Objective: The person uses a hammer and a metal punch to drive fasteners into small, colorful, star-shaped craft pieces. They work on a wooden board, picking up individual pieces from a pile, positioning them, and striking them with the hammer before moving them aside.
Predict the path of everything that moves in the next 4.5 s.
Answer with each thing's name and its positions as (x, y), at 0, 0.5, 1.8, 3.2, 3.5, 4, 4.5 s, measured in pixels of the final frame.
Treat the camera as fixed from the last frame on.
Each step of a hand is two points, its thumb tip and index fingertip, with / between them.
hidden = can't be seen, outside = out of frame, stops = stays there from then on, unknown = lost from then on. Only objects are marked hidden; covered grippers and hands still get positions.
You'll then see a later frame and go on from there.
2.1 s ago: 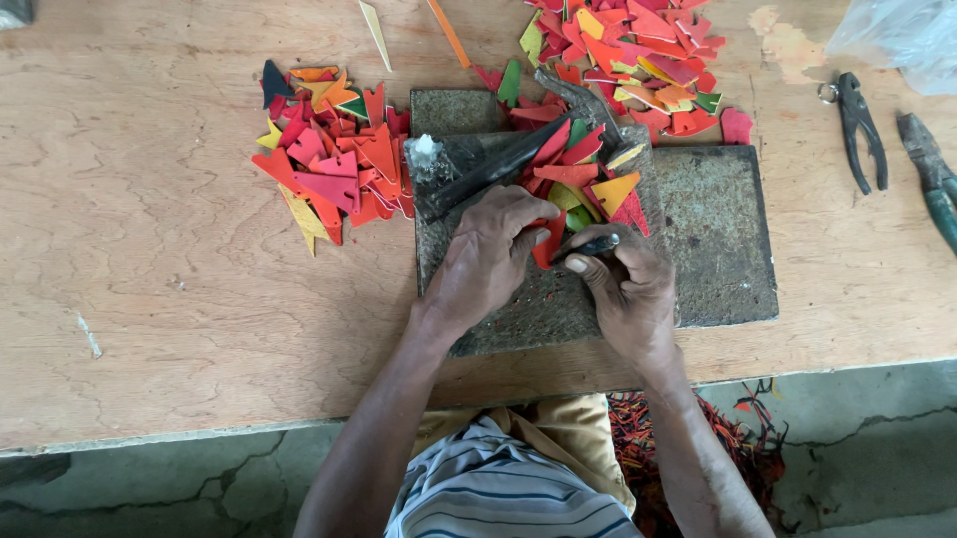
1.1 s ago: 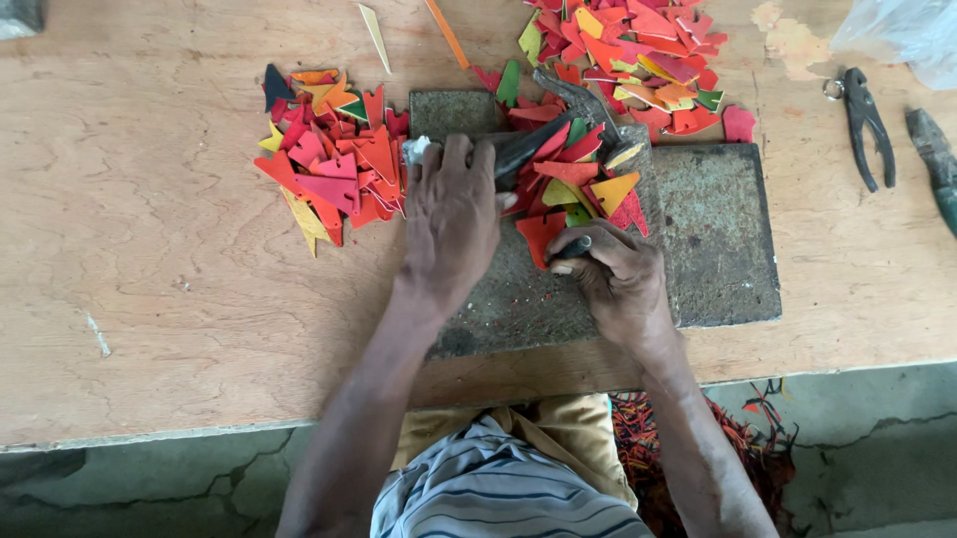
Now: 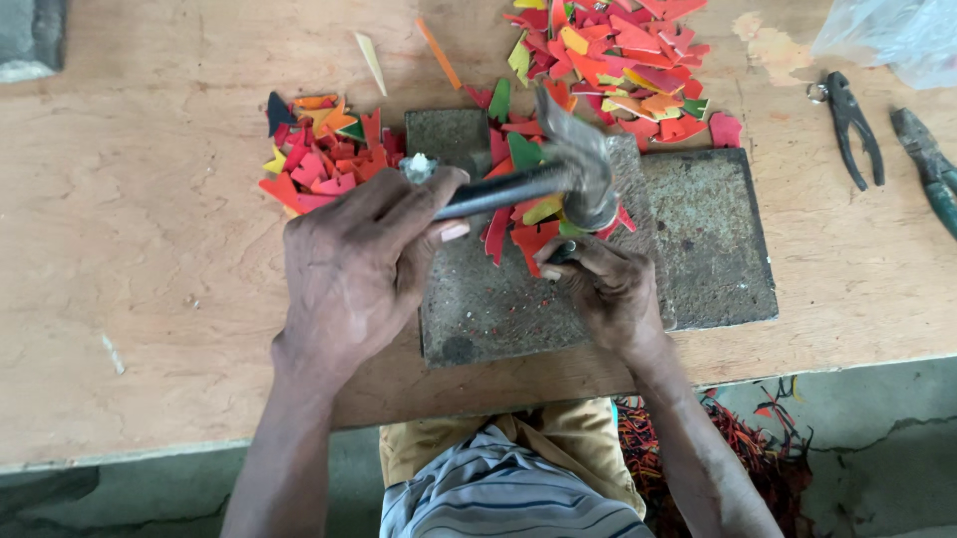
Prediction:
claw hammer with black handle: (490, 193) (475, 218) (506, 182) (518, 164) (518, 163) (502, 176) (502, 176)
black metal punch: (562, 251) (563, 253) (563, 249) (654, 205) (651, 204) (608, 241) (629, 225)
orange-red notched craft piece: (532, 244) (532, 244) (532, 244) (620, 226) (612, 223) (554, 226) (561, 224)
left hand: (432, 225)/(457, 170) (409, 241)/(439, 186) (463, 202)/(492, 162) (504, 193)/(497, 166) (507, 190)/(499, 159) (543, 230)/(545, 221) (544, 236)/(546, 220)
right hand: (557, 269)/(547, 256) (550, 265)/(546, 261) (553, 263)/(545, 259) (678, 203)/(651, 198) (674, 203)/(653, 193) (594, 239)/(603, 231) (621, 226)/(623, 217)

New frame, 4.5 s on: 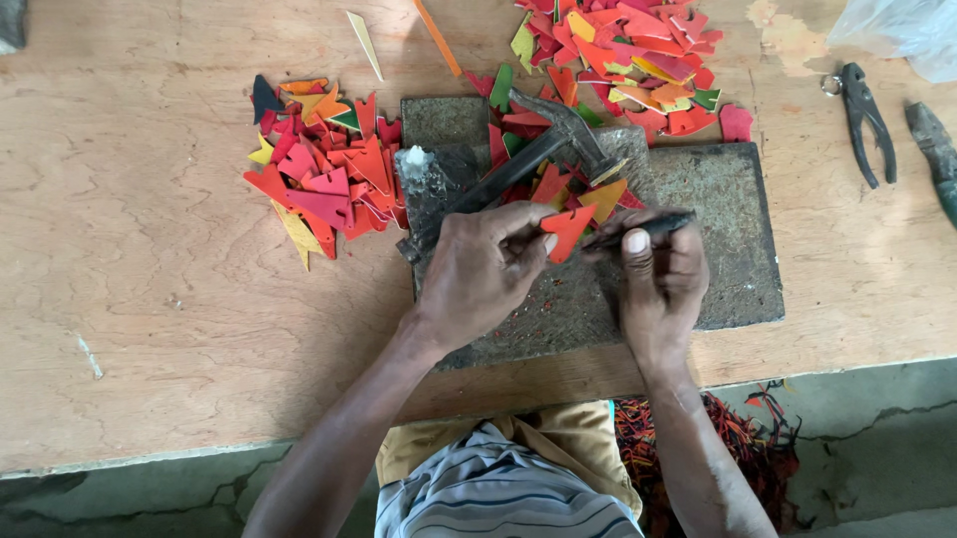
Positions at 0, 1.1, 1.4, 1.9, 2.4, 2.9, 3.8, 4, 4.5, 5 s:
claw hammer with black handle: (504, 175) (504, 175) (509, 176) (476, 180) (481, 235) (515, 162) (499, 171) stops
black metal punch: (640, 232) (559, 256) (564, 253) (564, 247) (588, 240) (614, 233) (650, 234) (651, 228) (626, 230) (626, 230)
orange-red notched craft piece: (567, 229) (536, 229) (533, 237) (533, 237) (533, 237) (533, 237) (547, 234) (550, 234) (344, 187) (344, 187)
crimson pointed craft piece: (497, 242) (497, 242) (497, 242) (497, 242) (497, 242) (497, 242) (497, 242) (497, 242) (497, 242) (519, 244)
left hand: (548, 242)/(551, 225) (522, 228)/(513, 219) (489, 198)/(479, 183) (428, 226)/(454, 158) (410, 264)/(467, 203) (516, 170)/(507, 152) (580, 234)/(578, 218) (562, 238)/(568, 222) (445, 200)/(433, 203) (486, 235)/(495, 237)
right hand: (631, 233)/(633, 222) (561, 262)/(549, 248) (549, 261)/(552, 254) (553, 264)/(551, 253) (555, 260)/(549, 250) (605, 245)/(601, 230) (641, 237)/(645, 227) (652, 226)/(646, 220) (616, 233)/(619, 229) (615, 233)/(620, 226)

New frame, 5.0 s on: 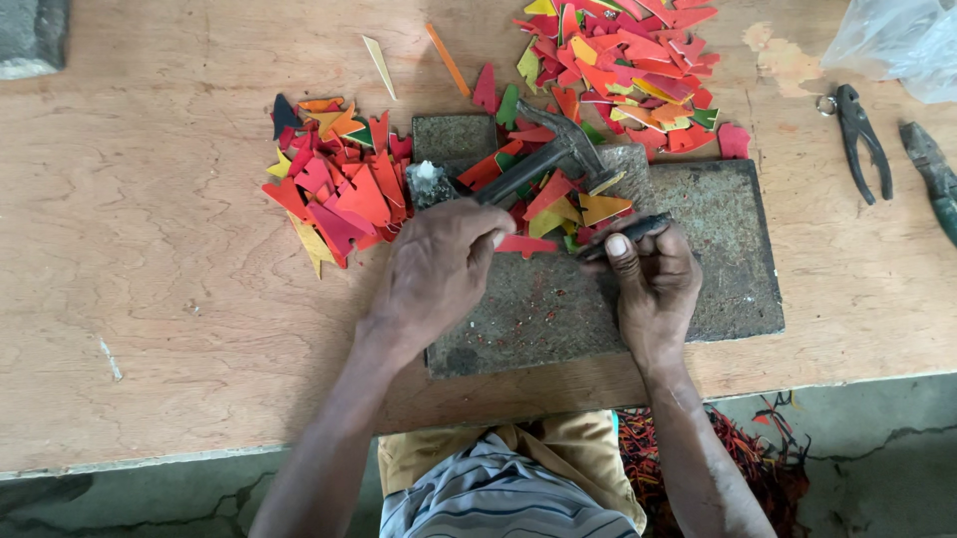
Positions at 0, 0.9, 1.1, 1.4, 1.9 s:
black metal punch: (625, 236) (581, 244) (577, 245) (574, 249) (566, 262)
left hand: (492, 239)/(500, 242) (536, 216)/(562, 205) (539, 236)/(560, 210) (542, 250)/(560, 211) (542, 250)/(562, 210)
right hand: (615, 239)/(620, 232) (562, 258)/(571, 242) (559, 260)/(564, 245) (557, 260)/(560, 248) (574, 270)/(552, 263)

